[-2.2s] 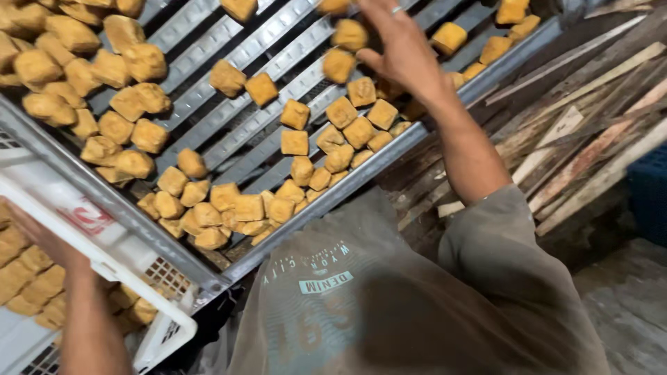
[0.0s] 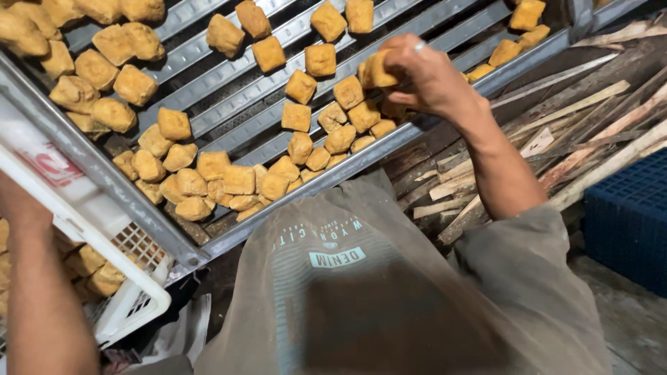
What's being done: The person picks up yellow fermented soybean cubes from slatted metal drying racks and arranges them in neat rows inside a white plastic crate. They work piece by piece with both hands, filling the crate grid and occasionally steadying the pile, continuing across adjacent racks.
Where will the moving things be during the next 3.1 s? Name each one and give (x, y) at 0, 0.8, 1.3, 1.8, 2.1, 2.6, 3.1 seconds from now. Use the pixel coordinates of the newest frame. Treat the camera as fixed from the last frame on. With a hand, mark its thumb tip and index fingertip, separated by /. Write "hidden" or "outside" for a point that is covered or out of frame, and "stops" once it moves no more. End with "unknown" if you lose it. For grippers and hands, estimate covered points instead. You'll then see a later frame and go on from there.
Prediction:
handful of yellow soybean cubes: (379, 70) outside outside outside outside outside outside
left hand: (48, 162)/(20, 145) (63, 152)/outside (69, 154)/(4, 113) outside outside outside outside
right hand: (385, 91)/(391, 57) (363, 28)/outside (326, 37)/outside (55, 2)/outside outside outside outside

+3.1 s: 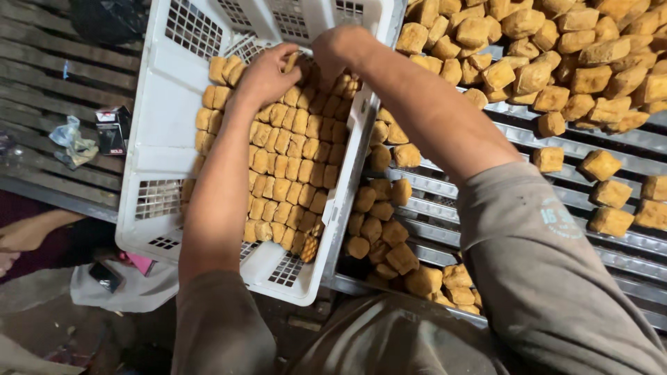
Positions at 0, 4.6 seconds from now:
left hand: (296, 78)/(291, 49) (316, 104)/(288, 68)
right hand: (325, 82)/(335, 68) (624, 201)/(628, 210)

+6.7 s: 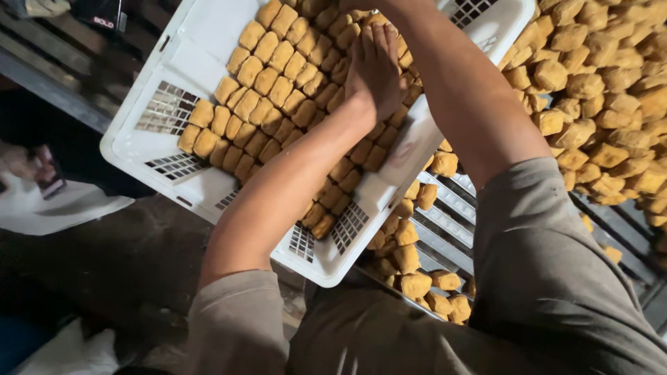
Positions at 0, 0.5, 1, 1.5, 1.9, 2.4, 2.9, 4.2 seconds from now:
handful of yellow soybean cubes: hidden (301, 3) outside outside outside outside outside hidden

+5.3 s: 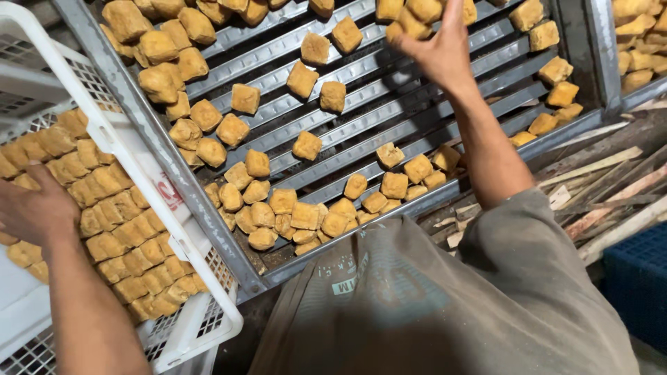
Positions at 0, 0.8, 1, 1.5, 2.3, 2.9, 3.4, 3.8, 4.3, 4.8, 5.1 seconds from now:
handful of yellow soybean cubes: (417, 15) (349, 12) (347, 16) (338, 76) (44, 108) (47, 77) (44, 91) (52, 91) (58, 92) (44, 107) (44, 107)
right hand: (398, 38)/outside (345, 40)/outside (336, 47)/(360, 1) (343, 104)/(340, 71) (108, 114)/(37, 62) (88, 80)/(7, 79) (81, 101)/(35, 106) (59, 101)/(13, 80) (103, 131)/(79, 103) (127, 19)/outside (303, 74)/(287, 53)

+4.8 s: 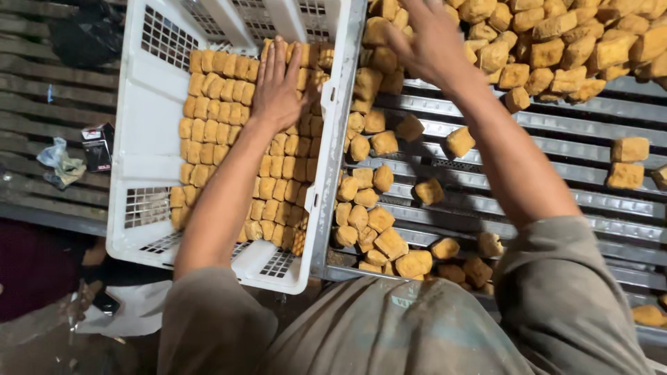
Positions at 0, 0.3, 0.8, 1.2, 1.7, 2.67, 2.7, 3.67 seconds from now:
handful of yellow soybean cubes: hidden hidden hidden (529, 206) (530, 169) (479, 128) (477, 128) (488, 81)
left hand: (310, 86)/(293, 41) (301, 92)/(289, 45) (303, 106)/(305, 83) (282, 107)/(274, 69) (245, 125)/(228, 80) (224, 127)/(203, 90) (223, 128)/(202, 91) (244, 108)/(217, 72)
right hand: (388, 41)/(395, 1) (459, 143)/(459, 122) (511, 213)/(517, 185) (512, 217)/(537, 199) (516, 178)/(530, 167) (467, 152)/(495, 119) (462, 151)/(488, 119) (469, 90)/(515, 69)

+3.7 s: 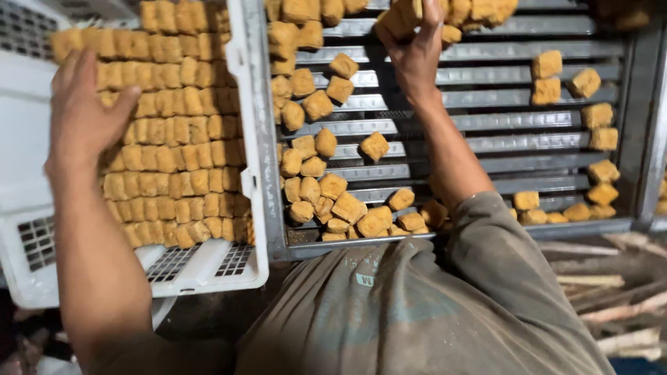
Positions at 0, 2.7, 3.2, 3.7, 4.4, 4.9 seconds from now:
handful of yellow soybean cubes: (404, 15) hidden (101, 31) (79, 26) (72, 13) (84, 15)
left hand: (141, 91)/(90, 52) (206, 99)/(134, 44) (203, 101)/(134, 45) (195, 100)/(144, 55) (168, 108)/(150, 88) (158, 83)/(104, 40)

